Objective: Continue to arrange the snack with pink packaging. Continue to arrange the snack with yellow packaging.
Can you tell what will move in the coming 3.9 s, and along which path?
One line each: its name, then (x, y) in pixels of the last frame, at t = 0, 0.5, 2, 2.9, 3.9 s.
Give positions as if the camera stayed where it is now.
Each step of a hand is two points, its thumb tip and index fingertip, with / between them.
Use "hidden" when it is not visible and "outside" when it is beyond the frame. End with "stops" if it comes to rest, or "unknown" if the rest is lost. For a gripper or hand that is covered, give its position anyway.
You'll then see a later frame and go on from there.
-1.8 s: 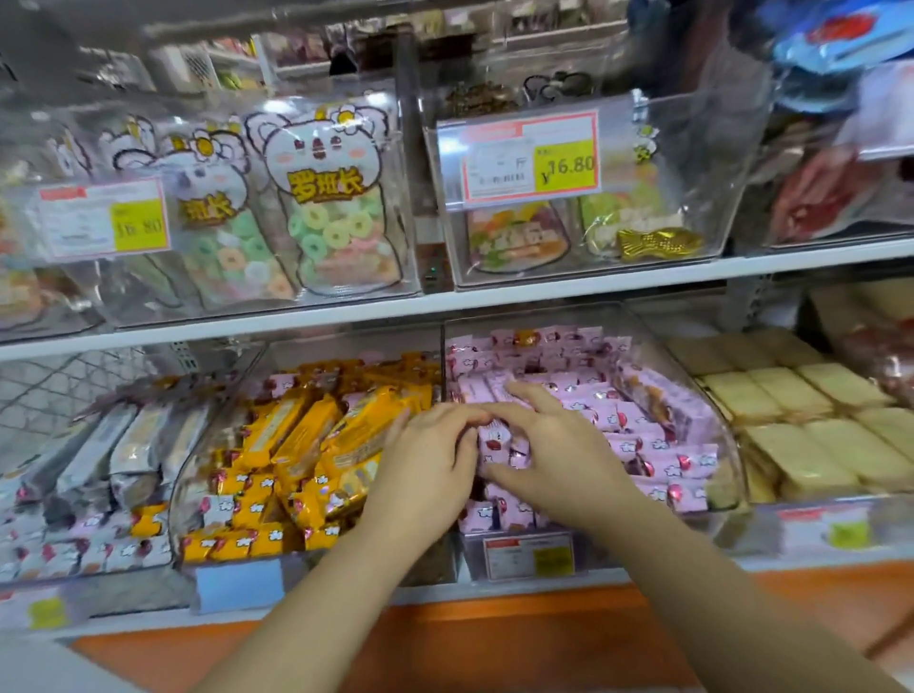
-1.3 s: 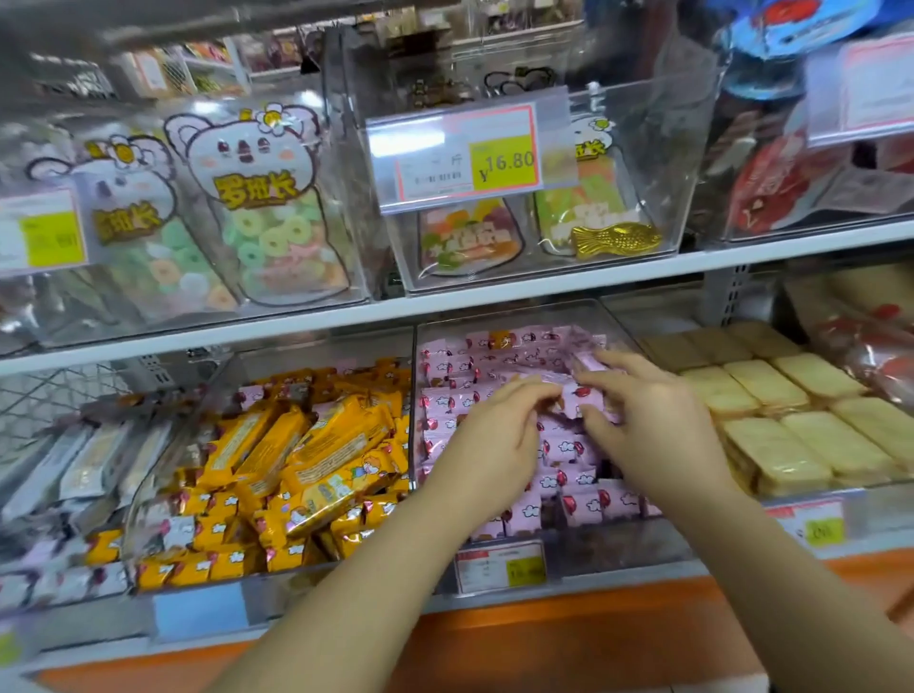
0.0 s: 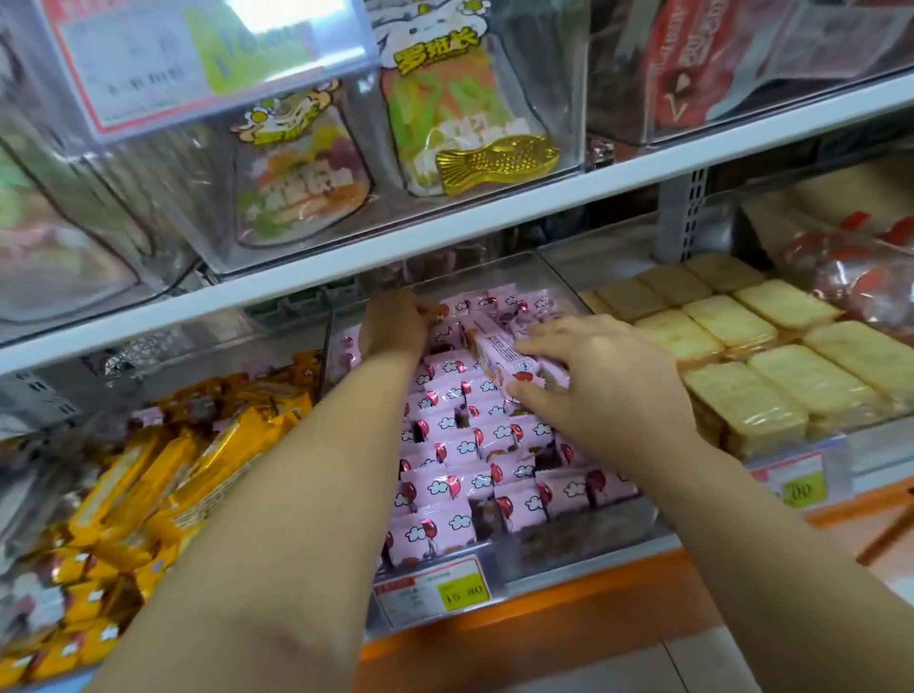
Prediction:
pink wrapped snack bar: (500, 354) (499, 351) (439, 373) stops
yellow wrapped snack bar: (433, 310) (421, 298) outside (48, 524) (58, 504)
left hand: (439, 309)/(434, 311) (399, 276)/(404, 280) outside (3, 568)/outside outside
right hand: (508, 381)/(518, 345) (507, 382)/(521, 347) (33, 590)/outside (94, 563)/(86, 543) outside/(39, 585)

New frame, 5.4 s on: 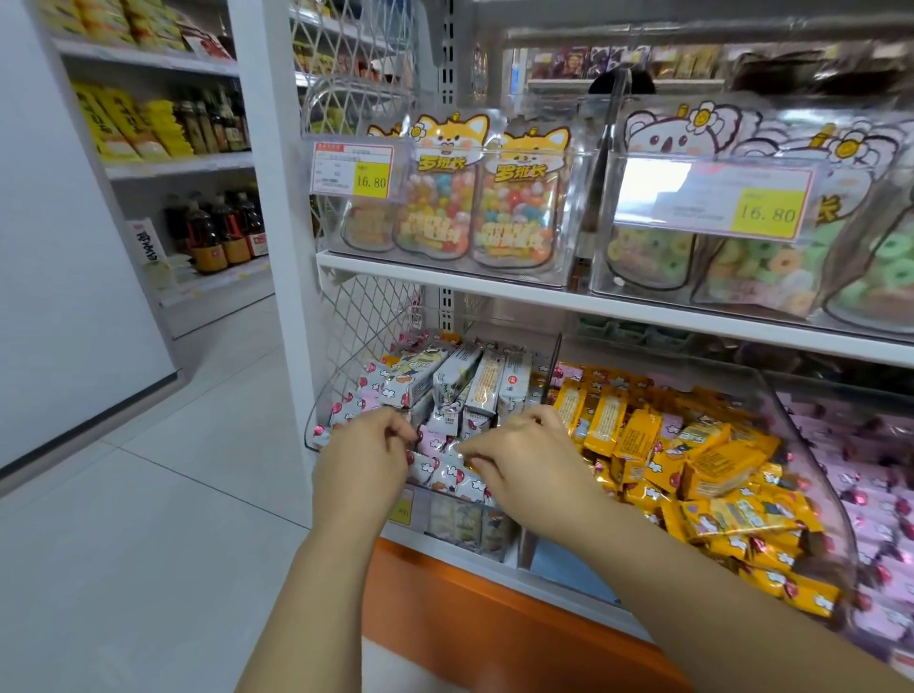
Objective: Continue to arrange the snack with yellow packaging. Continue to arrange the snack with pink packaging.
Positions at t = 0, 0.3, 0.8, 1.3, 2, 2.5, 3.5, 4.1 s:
pink wrapped snack bar: (433, 443) (433, 443) (424, 435) (424, 400) (684, 449) outside outside outside
left hand: (382, 434)/(416, 432) (391, 442)/(417, 404) (426, 435)/(427, 401) (436, 427)/(419, 412) (635, 458)/(642, 409) (821, 516)/(837, 483) (726, 507)/(727, 501) (389, 467)/(391, 444)
right hand: (469, 439)/(445, 442) (456, 434)/(442, 423) (447, 418)/(438, 422) (439, 375)/(429, 386) (679, 458)/(692, 432) outside (795, 488)/(774, 459) (460, 435)/(454, 421)

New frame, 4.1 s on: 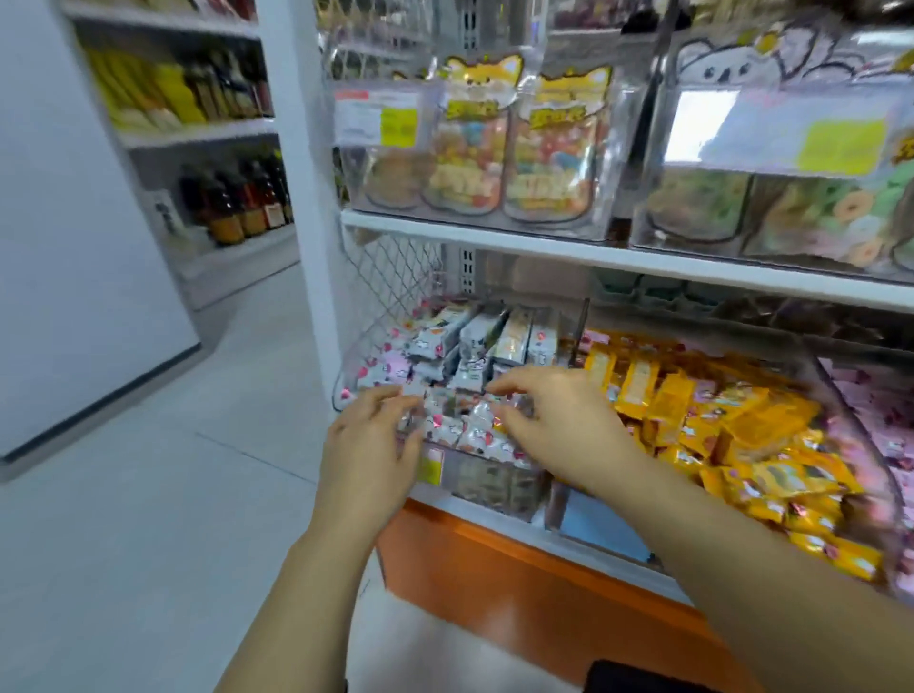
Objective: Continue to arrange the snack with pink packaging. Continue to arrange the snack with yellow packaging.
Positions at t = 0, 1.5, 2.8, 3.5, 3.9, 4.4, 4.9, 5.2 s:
yellow wrapped snack bar: hidden (434, 373) outside (847, 432) (783, 422) (824, 381) stops
bunch of yellow snack bars: (771, 436) (771, 436) (763, 405) (692, 359) (673, 369) (691, 372) (678, 359) (687, 364)
left hand: (416, 429)/(417, 407) (429, 388)/(428, 341) (814, 475)/(782, 392) (715, 384)/(652, 320) (677, 387)/(635, 328) (702, 364)/(667, 325) (648, 418)/(679, 370) (655, 402)/(684, 357)
right hand: (489, 397)/(481, 384) (452, 379)/(443, 371) (886, 445)/outside (811, 465)/(829, 441) (768, 452)/(767, 429) (777, 455)/(769, 428) (683, 401)/(666, 365) (695, 398)/(670, 370)

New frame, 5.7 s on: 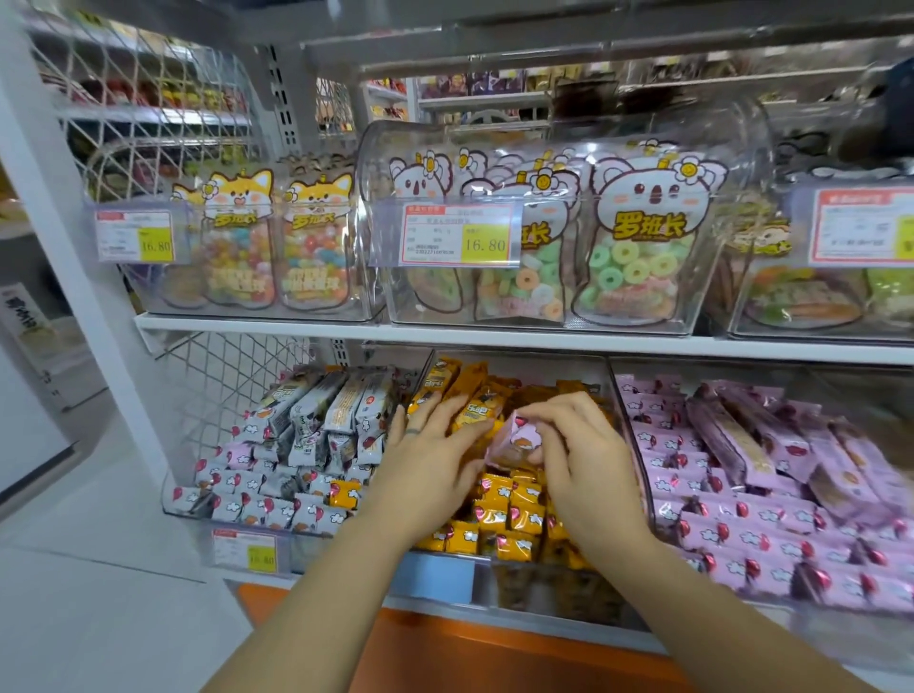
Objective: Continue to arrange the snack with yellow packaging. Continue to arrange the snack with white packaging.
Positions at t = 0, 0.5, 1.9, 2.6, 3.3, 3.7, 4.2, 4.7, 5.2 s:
pink wrapped snack bar: (514, 442) (664, 426) (708, 449) hidden hidden hidden hidden hidden hidden
pink wrapped snack bar: (527, 425) (527, 425) hidden (532, 409) (603, 436) (675, 435) (694, 462) (689, 451) (685, 440)
left hand: (484, 451)/(496, 406) (634, 451)/(638, 394) (521, 414)/(520, 396) (524, 380)/(530, 381) (569, 422)/(584, 418) (628, 410)/(634, 385) (587, 450)/(606, 414) (547, 425)/(564, 397) (544, 432)/(550, 428)
right hand: (543, 421)/(515, 407) (688, 466)/(676, 454) (598, 452)/(591, 416) (595, 454)/(590, 424) (608, 459)/(611, 387) (667, 461)/(664, 415) (704, 445)/(719, 434) (650, 472)/(633, 452) (627, 466)/(607, 439)

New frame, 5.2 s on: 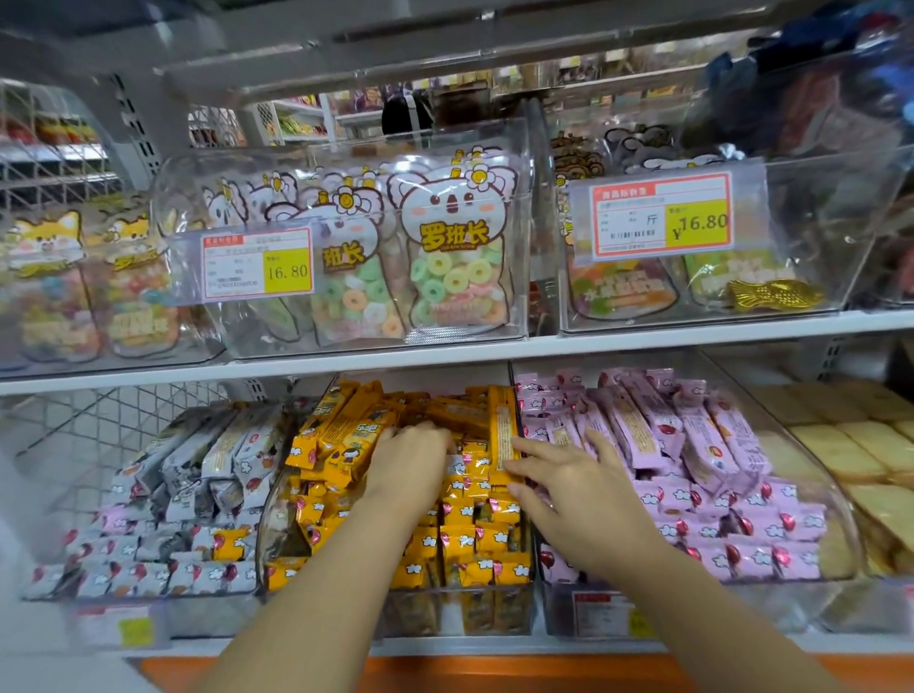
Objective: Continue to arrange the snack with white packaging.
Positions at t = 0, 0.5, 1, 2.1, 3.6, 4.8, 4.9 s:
white wrapped snack bar: (456, 464) (450, 458) (452, 447) (293, 493) (210, 444) (217, 439) (217, 439)
yellow wrapped snack bar: (231, 543) (231, 543) (231, 543) (231, 543) (231, 543) (188, 514) (197, 508)
left hand: (443, 445)/(452, 440) (434, 435)/(444, 436) (424, 434)/(438, 408) (191, 481)/(204, 475) (197, 550)/(208, 509) (206, 552)/(192, 506) (218, 545)/(198, 493)
right hand: (505, 472)/(493, 446) (505, 472)/(489, 453) (505, 472)/(489, 453) (308, 519)/(302, 472) (207, 493)/(192, 481) (191, 487)/(178, 489) (211, 483)/(188, 486)

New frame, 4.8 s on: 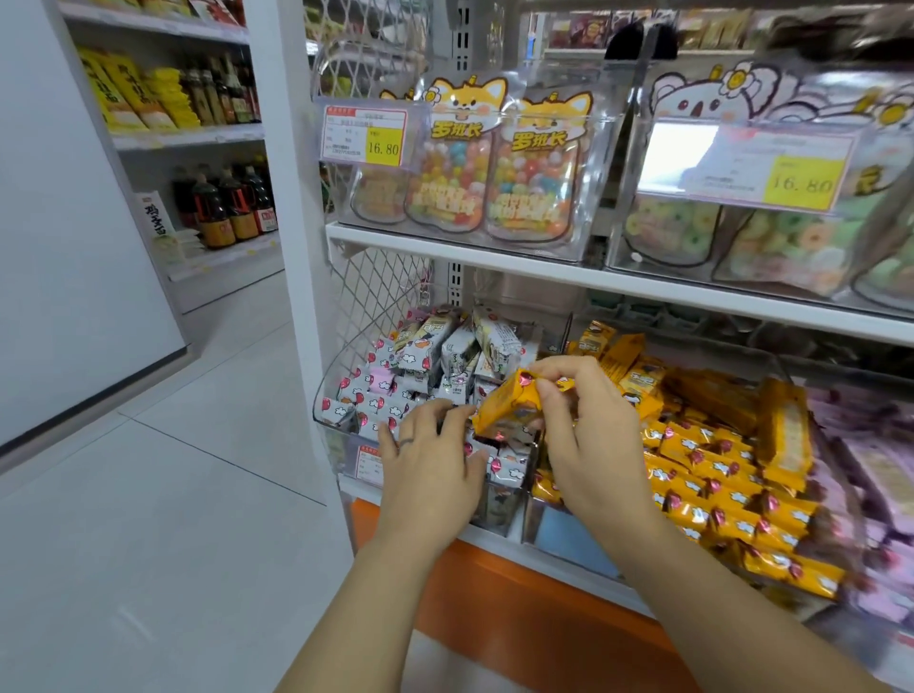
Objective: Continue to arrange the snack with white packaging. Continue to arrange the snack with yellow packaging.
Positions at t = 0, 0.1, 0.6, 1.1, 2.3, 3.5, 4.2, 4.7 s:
yellow wrapped snack bar: (511, 402) (537, 399) (744, 423) (768, 467) stops
white wrapped snack bar: hidden hidden hidden hidden hidden hidden (811, 393) (672, 421)
left hand: (486, 439)/(471, 393) (509, 438)/(491, 384) (594, 440)/(610, 421) (659, 431)/(664, 400) (773, 492)/(774, 447) (756, 416)/(749, 409) (781, 371)/(799, 380) (685, 406)/(682, 401)
right hand: (538, 378)/(524, 376) (572, 382)/(559, 377) (793, 429)/(798, 430) (751, 461)/(751, 433) (832, 490)/(800, 491) (858, 476)/(829, 452) (850, 455)/(843, 410) (687, 444)/(662, 382)

